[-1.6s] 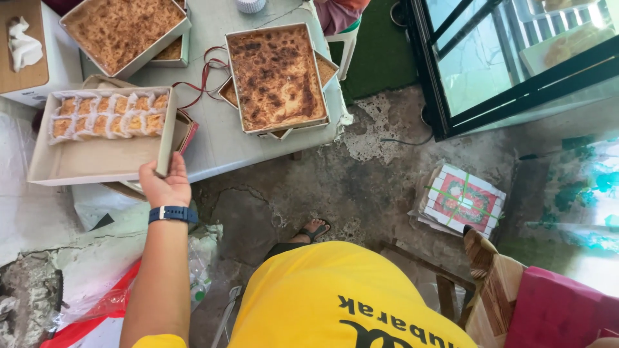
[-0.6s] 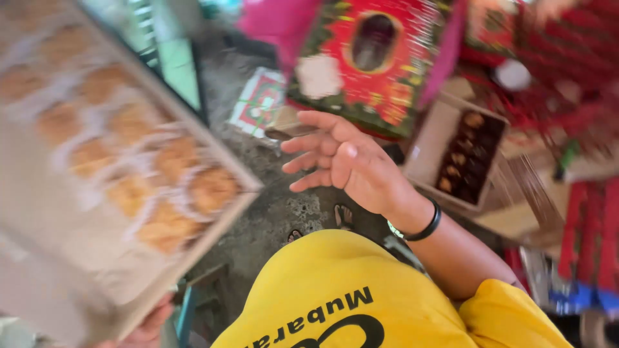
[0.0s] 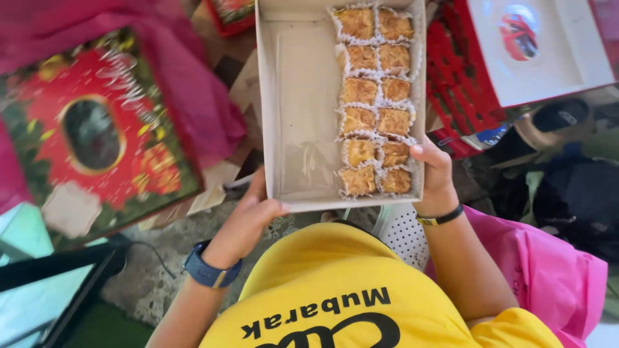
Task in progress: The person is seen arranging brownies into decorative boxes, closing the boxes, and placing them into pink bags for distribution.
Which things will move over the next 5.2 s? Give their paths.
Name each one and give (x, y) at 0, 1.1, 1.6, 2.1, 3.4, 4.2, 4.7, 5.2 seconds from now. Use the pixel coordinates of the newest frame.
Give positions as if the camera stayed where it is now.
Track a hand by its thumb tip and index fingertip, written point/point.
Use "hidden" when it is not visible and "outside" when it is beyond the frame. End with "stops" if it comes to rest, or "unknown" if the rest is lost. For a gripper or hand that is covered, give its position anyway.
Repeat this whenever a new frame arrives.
shallow cardboard box of golden brownies: (340, 102) (353, 37) (377, 50) (389, 52) (366, 52) (382, 47) (346, 60) (369, 57)
golden brownie in paper cup: (358, 181) (371, 90) (287, 131) (299, 157) hidden (303, 147) stops
golden brownie in paper cup: (359, 152) (361, 70) (383, 78) (392, 81) (326, 82) (299, 132) stops
golden brownie in paper cup: (358, 120) (364, 42) (386, 51) (396, 54) (371, 63) (389, 58) (358, 70) (272, 67)
golden brownie in paper cup: (359, 91) (367, 18) (390, 30) (401, 34) (375, 43) (394, 36) (358, 50) (381, 49)
golden brownie in paper cup: (359, 58) outside (393, 8) (405, 13) (377, 21) (397, 14) (358, 26) (384, 26)
golden brownie in paper cup: (355, 23) hidden hidden outside outside outside (354, 3) (382, 4)
golden brownie in paper cup: (396, 181) (393, 96) (411, 102) (418, 105) (396, 111) (411, 107) (387, 119) (404, 115)
left hand: (285, 204)/(273, 153) (372, 117)/(368, 77) (285, 145)/(275, 130) (295, 167)/(294, 153) (335, 90)/(310, 56) (285, 129)/(282, 119) (362, 88)/(348, 40) (288, 79)/(267, 58)
right hand: (409, 149)/(389, 109) (399, 68)/(398, 32) (421, 75)/(416, 45) (429, 80)/(423, 51) (403, 86)/(403, 53) (421, 84)/(420, 49) (393, 92)/(390, 56) (414, 92)/(409, 61)

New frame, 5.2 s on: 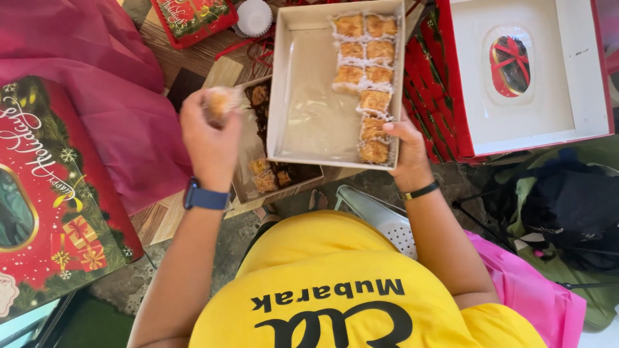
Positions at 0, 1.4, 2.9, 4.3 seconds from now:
shallow cardboard box of golden brownies: (336, 85) (305, 100) (305, 105) (333, 105)
golden brownie in paper cup: (221, 102) hidden hidden (255, 151)
golden brownie in paper cup: (349, 76) (313, 103) hidden hidden
golden brownie in paper cup: (352, 51) (314, 66) (314, 72) hidden
golden brownie in paper cup: (348, 26) (307, 42) (306, 47) (339, 50)
golden brownie in paper cup: (373, 152) (353, 164) (352, 170) (371, 169)
left hand: (241, 115)/(213, 94) (321, 119)/(298, 73) (319, 98)/(293, 49) (250, 84)/(244, 61)
right hand: (383, 128)/(382, 89) (355, 141)/(353, 96) (355, 146)/(353, 100) (378, 147)/(377, 108)

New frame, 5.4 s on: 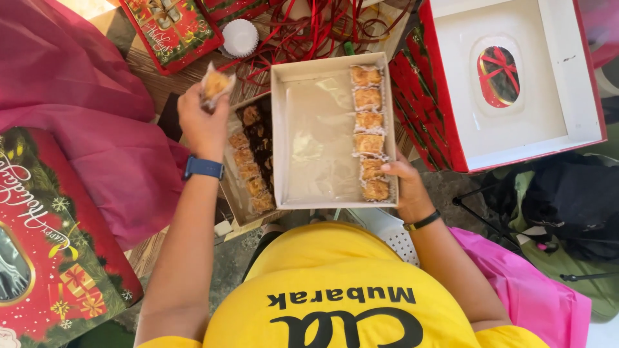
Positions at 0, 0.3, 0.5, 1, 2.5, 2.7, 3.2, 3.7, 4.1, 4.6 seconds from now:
shallow cardboard box of golden brownies: (334, 131) (351, 127) (347, 127) (341, 127) (297, 202) (307, 197) (308, 169) (298, 177) stops
red holiday box lid with oval window: (46, 242) (46, 242) (46, 242) (46, 242) (20, 243) (27, 235) (6, 248) outside outside outside
clear plastic sheet: hidden hidden hidden hidden hidden hidden hidden (49, 273) (49, 273) (81, 281)
golden brownie in paper cup: (215, 85) (228, 123) stops
golden brownie in paper cup: (375, 190) (388, 188) (384, 188) (380, 187) (331, 265) (335, 253) (317, 220) (309, 229) stops
left hand: (230, 100)/(208, 86) (228, 133)/(216, 121) (226, 128)/(219, 117) (222, 128)/(210, 128) (73, 347)/(24, 315) (75, 340)/(34, 306) outside unknown
right hand: (381, 170)/(374, 133) (396, 170)/(387, 137) (394, 171)/(388, 136) (390, 169)/(384, 135) (381, 212)/(366, 188) (375, 210)/(368, 190) (364, 178)/(364, 166) (374, 186)/(383, 177) (125, 298)/(106, 298) (57, 311)/(67, 310)

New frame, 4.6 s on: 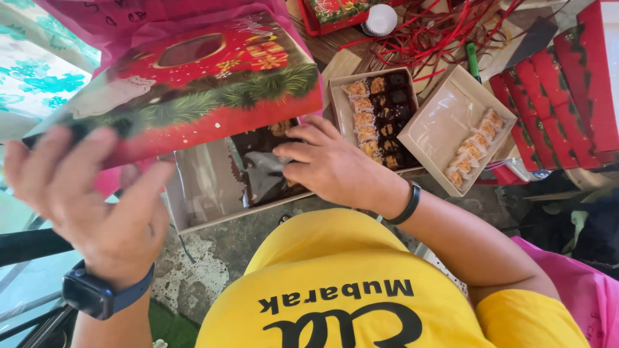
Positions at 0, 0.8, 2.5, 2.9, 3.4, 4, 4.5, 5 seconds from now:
red holiday box lid with oval window: (184, 87) (187, 89) (227, 121) stops
clear plastic sheet: (253, 174) (233, 179) (348, 228) (216, 308) outside outside hidden hidden
left hand: (144, 150)/(170, 151) (199, 169)/(161, 167) (284, 252)/(296, 234) outside outside outside outside outside
right hand: (288, 170)/(291, 174) (303, 143)/(287, 132) (379, 219)/(370, 205) (333, 154)/(317, 151) (284, 89)/(256, 87) (212, 155)/(219, 156) (273, 333)/(262, 327) (369, 297)/(359, 289)

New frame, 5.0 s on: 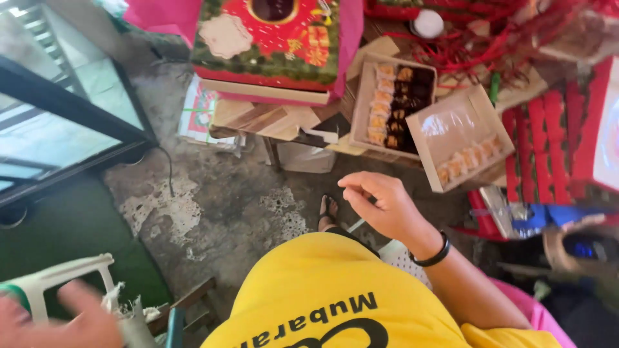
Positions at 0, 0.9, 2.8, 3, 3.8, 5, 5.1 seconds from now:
shallow cardboard box of golden brownies: (459, 138) (459, 138) (459, 138) (459, 138) (459, 138) (471, 103) (467, 87)
red holiday box lid with oval window: (271, 34) (271, 34) (271, 34) (271, 34) (271, 34) (271, 34) (260, 3)
golden brownie in paper cup: (446, 175) (446, 175) (446, 175) (446, 175) (446, 175) (475, 158) (478, 142)
left hand: (93, 265)/(40, 278) outside outside outside (360, 154)/(364, 152) (166, 34)/(159, 56) (181, 42)/(172, 53)
right hand: (343, 193)/(336, 183) (161, 325)/(154, 328) (184, 277)/(182, 277) (204, 249)/(200, 246) (491, 171)/(496, 173) (502, 143)/(491, 138) (505, 125)/(493, 117)

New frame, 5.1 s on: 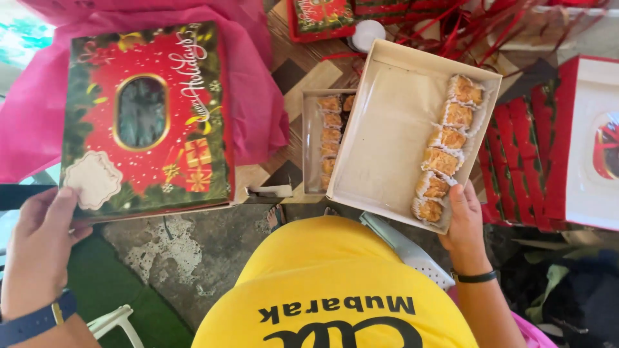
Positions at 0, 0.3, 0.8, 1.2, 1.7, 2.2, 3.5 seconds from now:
shallow cardboard box of golden brownies: (414, 135) (385, 136) (347, 161) (258, 128) (215, 95) (215, 100) (225, 101)
red holiday box lid with oval window: (145, 118) (101, 101) (60, 67) (12, 26) stops
golden brownie in paper cup: (429, 211) (418, 214) (403, 233) (324, 207) (272, 186) (245, 180) (185, 175)
left hand: (68, 190)/(69, 194) outside unknown
right hand: (458, 186)/(449, 166) (441, 180)/(426, 160) (412, 187)/(396, 164) (335, 161)/(323, 147) (289, 130)/(283, 127) (292, 129)/(285, 130) (298, 124)/(293, 124)

